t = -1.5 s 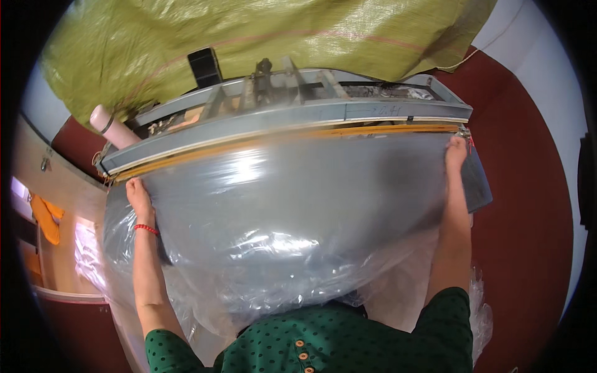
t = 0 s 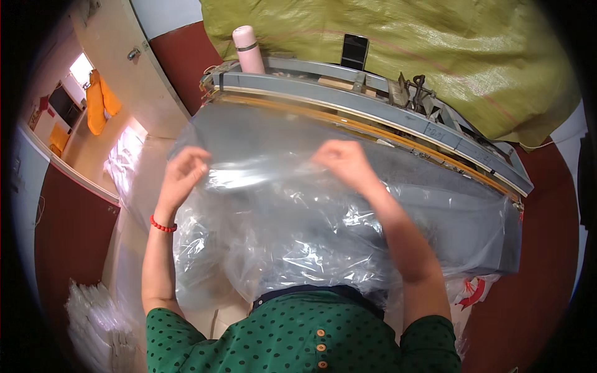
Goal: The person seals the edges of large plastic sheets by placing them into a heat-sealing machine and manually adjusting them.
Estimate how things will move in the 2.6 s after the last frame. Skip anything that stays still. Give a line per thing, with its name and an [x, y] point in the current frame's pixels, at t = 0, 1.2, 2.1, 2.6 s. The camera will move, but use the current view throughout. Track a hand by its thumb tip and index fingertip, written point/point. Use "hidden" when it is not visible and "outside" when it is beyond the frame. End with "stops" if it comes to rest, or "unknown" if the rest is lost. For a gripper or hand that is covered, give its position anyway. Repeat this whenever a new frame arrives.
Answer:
large clear plastic sheet: [298, 219] [400, 244] [384, 260] [355, 234]
left hand: [208, 168]/[210, 165] [203, 118]/[197, 115] [455, 267]/[461, 266] [146, 127]/[149, 123]
right hand: [316, 156]/[321, 156] [517, 246]/[519, 250] [518, 243]/[517, 245] [518, 242]/[519, 244]

